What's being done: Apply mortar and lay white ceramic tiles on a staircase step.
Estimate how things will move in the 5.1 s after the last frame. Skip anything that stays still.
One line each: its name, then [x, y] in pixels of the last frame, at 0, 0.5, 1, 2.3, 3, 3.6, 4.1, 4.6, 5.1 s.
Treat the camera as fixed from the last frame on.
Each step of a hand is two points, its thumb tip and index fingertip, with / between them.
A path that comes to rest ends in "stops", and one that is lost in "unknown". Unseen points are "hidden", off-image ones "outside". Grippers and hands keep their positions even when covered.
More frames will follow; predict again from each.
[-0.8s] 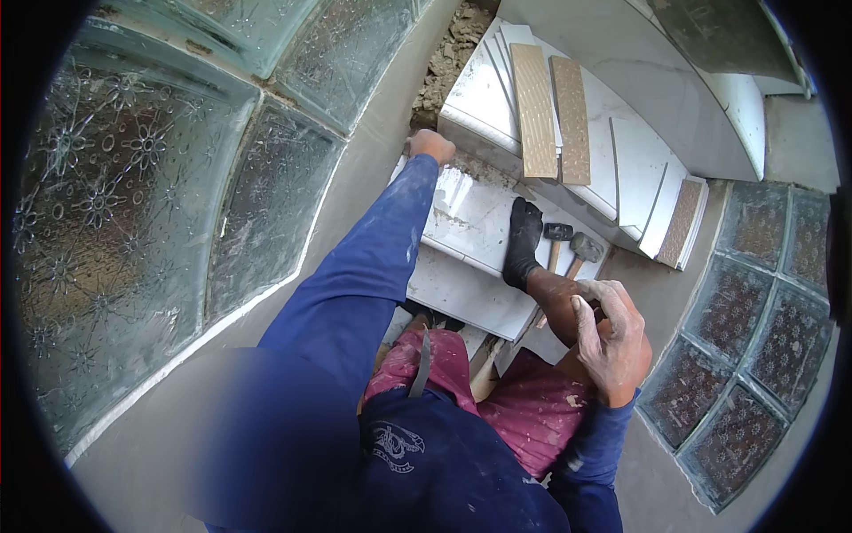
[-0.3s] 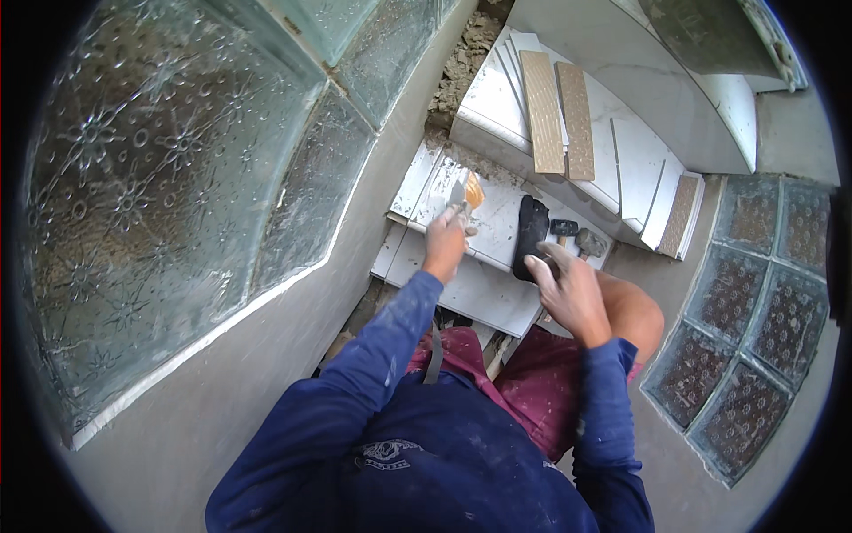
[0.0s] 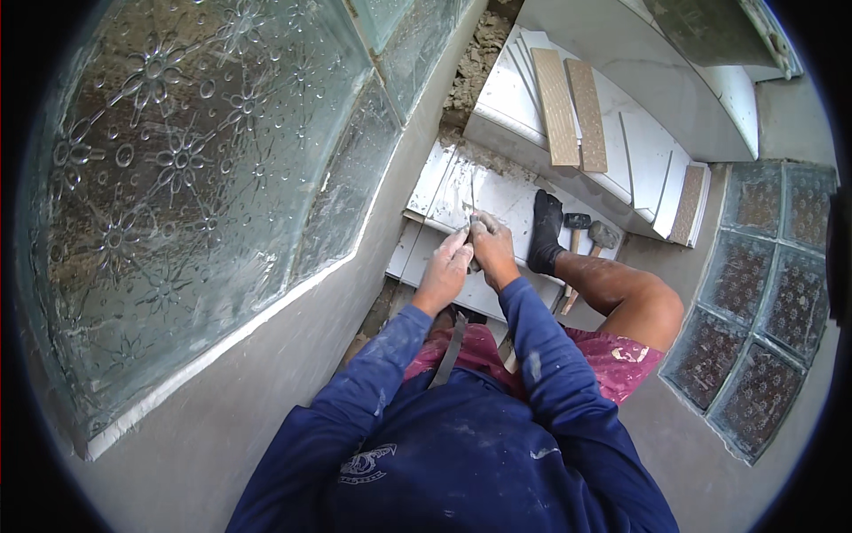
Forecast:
small brush with orange bristles: [473, 213] [458, 137] [454, 146] [465, 147] [459, 157] [467, 158] [453, 168] [463, 145] [458, 142]
left hand: [469, 249]/[467, 231] [422, 262]/[419, 241] [417, 260]/[413, 245] [417, 263]/[413, 248] [414, 273]/[409, 258] stops
right hand: [474, 222]/[476, 214] [445, 151]/[449, 152] [433, 159]/[441, 160] [475, 168]/[479, 160] [451, 178]/[454, 173] [463, 179]/[466, 175] [462, 189]/[465, 185] [484, 160]/[481, 154] [476, 156]/[476, 155]

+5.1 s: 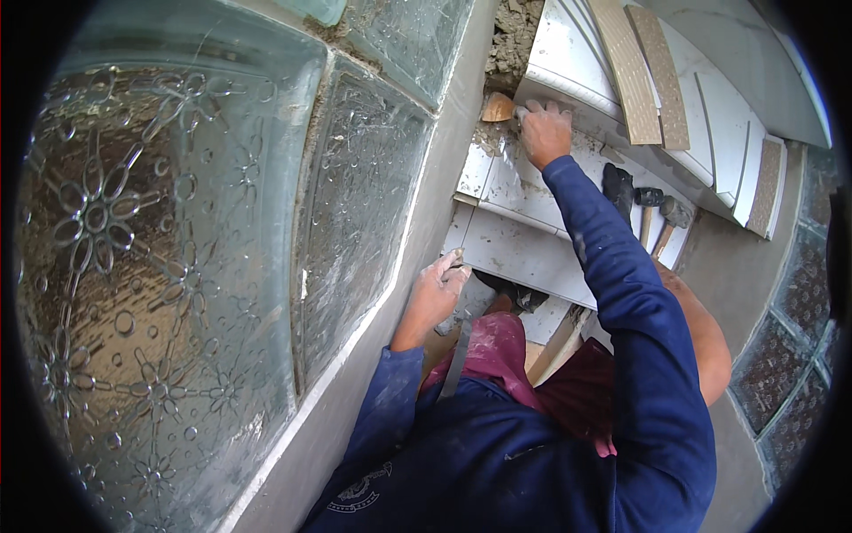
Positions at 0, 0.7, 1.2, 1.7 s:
small brush with orange bristles: [505, 109] [516, 138] [507, 137] [528, 176]
right hand: [529, 125]/[528, 123] [528, 149]/[532, 153] [519, 140]/[524, 143] [541, 180]/[541, 178]

